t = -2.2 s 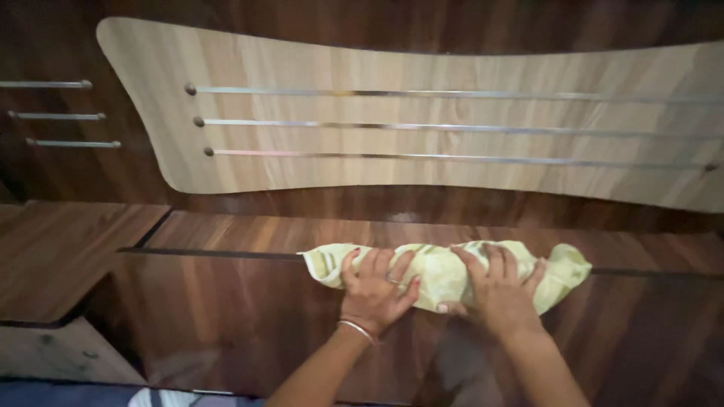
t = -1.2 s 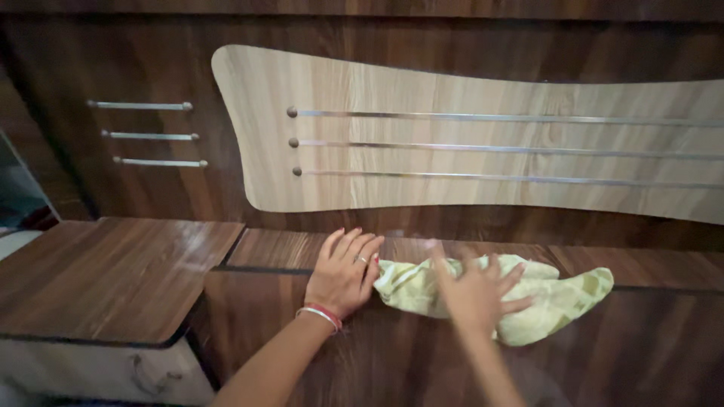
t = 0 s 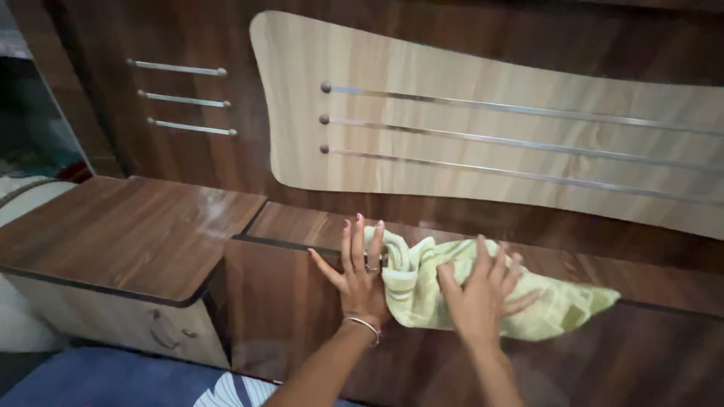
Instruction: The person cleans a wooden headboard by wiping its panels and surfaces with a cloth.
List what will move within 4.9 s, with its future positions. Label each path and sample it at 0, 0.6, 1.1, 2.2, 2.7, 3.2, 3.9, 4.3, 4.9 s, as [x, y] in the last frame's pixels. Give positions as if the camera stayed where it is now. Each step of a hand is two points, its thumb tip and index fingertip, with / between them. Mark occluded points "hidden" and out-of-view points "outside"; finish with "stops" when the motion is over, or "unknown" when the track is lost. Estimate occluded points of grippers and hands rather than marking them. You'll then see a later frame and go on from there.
pale yellow-green cloth: [475, 289] [472, 282] [539, 317] [490, 306] [553, 321] [483, 316] [494, 319] [558, 316] [604, 321]
left hand: [393, 257]/[379, 224] [393, 255]/[390, 246] [395, 257]/[395, 244] [397, 258]/[395, 247] [392, 261]/[391, 255] [398, 255]/[395, 248] [431, 310]/[446, 274] [434, 308]/[454, 281] [442, 311]/[462, 281]
right hand: [446, 267]/[495, 239] [444, 260]/[465, 247] [575, 268]/[602, 258] [476, 251]/[500, 269] [536, 320]/[581, 275] [450, 310]/[480, 271] [466, 308]/[479, 278] [523, 292]/[574, 267] [570, 310]/[639, 288]

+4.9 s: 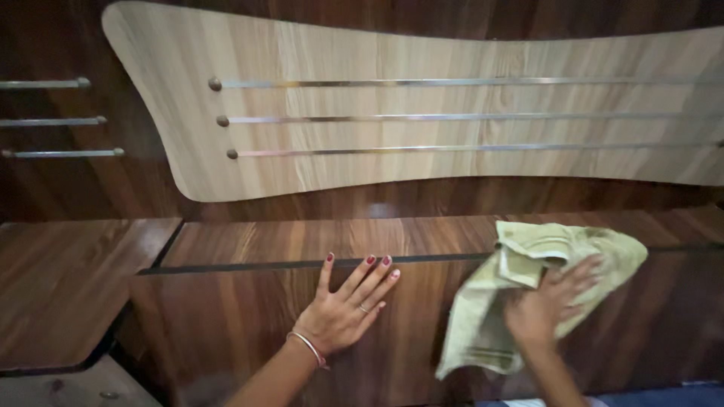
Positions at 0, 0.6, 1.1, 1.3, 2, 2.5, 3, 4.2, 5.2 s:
pale yellow-green cloth: [536, 287] [512, 299] [515, 304] [523, 282] [530, 282] [444, 271] [400, 269] [402, 268] [308, 249]
left hand: [380, 307]/[394, 272] [378, 308]/[392, 272] [381, 301]/[395, 268] [378, 304]/[391, 269] [375, 301]/[387, 267] [380, 305]/[392, 273] [373, 319]/[380, 286] [373, 327]/[385, 307] [372, 241]/[352, 216]
right hand: [506, 282]/[563, 250] [488, 339]/[518, 276] [489, 343]/[512, 274] [507, 284]/[532, 253] [520, 303]/[519, 238] [411, 240]/[430, 227] [371, 232]/[378, 217] [505, 238]/[487, 228] [474, 237]/[480, 229]

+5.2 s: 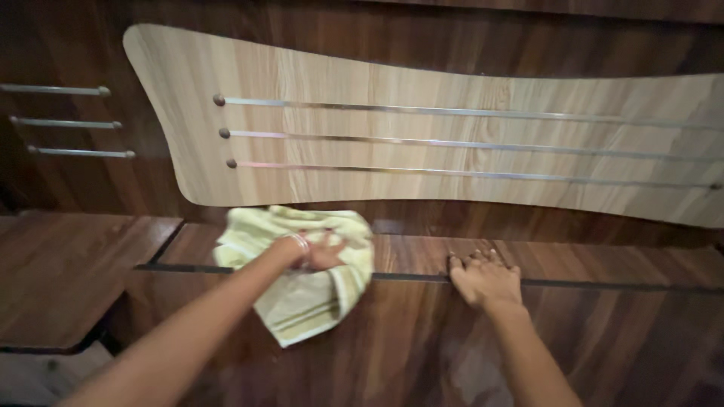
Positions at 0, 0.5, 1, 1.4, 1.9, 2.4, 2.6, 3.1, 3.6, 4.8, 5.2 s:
pale yellow-green cloth: [301, 265] [333, 269] [322, 275] [273, 269] [339, 278] [336, 275] [336, 275] [288, 280] [290, 278] [330, 283] [396, 282]
left hand: [359, 261]/[344, 236] [388, 270]/[363, 247] [349, 270]/[346, 248] [320, 268]/[299, 243] [398, 278]/[380, 257] [273, 248]/[269, 218] [280, 253]/[272, 221] [279, 260]/[271, 224] [280, 255]/[268, 219] [272, 259]/[267, 225] [260, 254]/[261, 224]
right hand: [456, 262]/[463, 255] [408, 258]/[419, 228] [401, 250]/[413, 221] [406, 253]/[417, 228] [409, 257]/[419, 231] [404, 261]/[413, 235] [397, 255]/[408, 224] [307, 289]/[305, 281] [305, 278]/[307, 276] [335, 278]/[344, 266] [393, 282]/[414, 278]

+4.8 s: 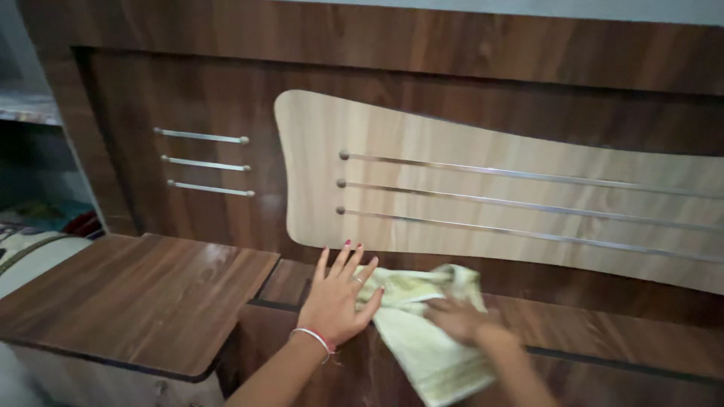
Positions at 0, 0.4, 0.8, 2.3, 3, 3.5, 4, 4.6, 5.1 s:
pale yellow-green cloth: [430, 322] [494, 328] [382, 313] [463, 330] [510, 330] [426, 328] [541, 331] [544, 327] [423, 331]
right hand: [424, 313]/[428, 300] [480, 323]/[498, 320] [379, 307]/[380, 297] [451, 325]/[455, 302] [500, 320]/[492, 312] [403, 319]/[395, 313] [510, 328]/[516, 307] [531, 331]/[533, 310] [391, 315]/[388, 306]

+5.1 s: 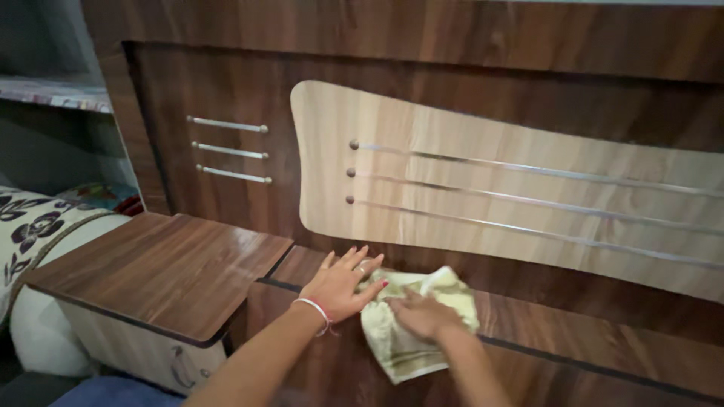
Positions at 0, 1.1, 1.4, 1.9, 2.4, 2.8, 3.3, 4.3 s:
pale yellow-green cloth: [416, 319] [544, 339] [563, 337] [595, 329] [549, 323] [645, 344] [540, 325] [566, 327]
left hand: [383, 288]/[379, 255] [508, 357]/[510, 320] [505, 351]/[509, 314] [501, 341]/[504, 306] [509, 345]/[513, 312] [506, 341]/[507, 310] [504, 345]/[504, 313] [499, 342]/[498, 311]
right hand: [390, 304]/[391, 298] [537, 337]/[534, 321] [540, 330]/[552, 315] [570, 326]/[605, 318] [547, 322]/[547, 314] [624, 340]/[634, 327] [543, 324]/[542, 307] [575, 333]/[574, 317]

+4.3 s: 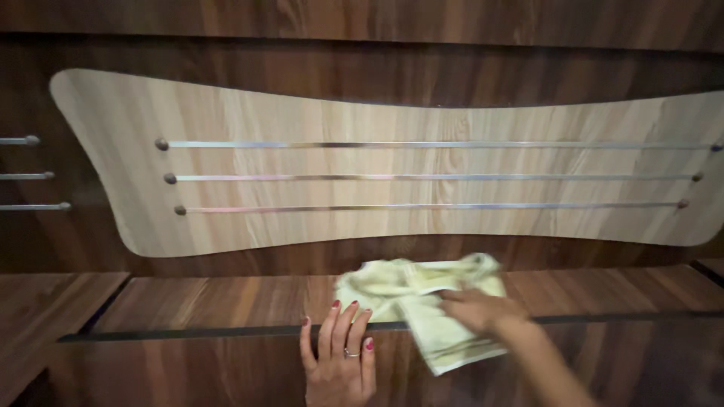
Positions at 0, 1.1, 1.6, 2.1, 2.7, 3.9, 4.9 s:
pale yellow-green cloth: [436, 303] [415, 310] [434, 303] [423, 303] [433, 309] [252, 315] [198, 302]
left hand: [368, 339]/[362, 308] [371, 342]/[364, 308] [372, 339]/[365, 307] [262, 311]/[263, 298] [258, 315]/[265, 295] [261, 314]/[257, 264] [244, 309]/[199, 275]
right hand: [441, 307]/[442, 292] [413, 310]/[418, 298] [429, 307]/[439, 296] [391, 311]/[413, 291] [428, 320]/[429, 313] [279, 295]/[291, 283] [332, 279]/[355, 260]

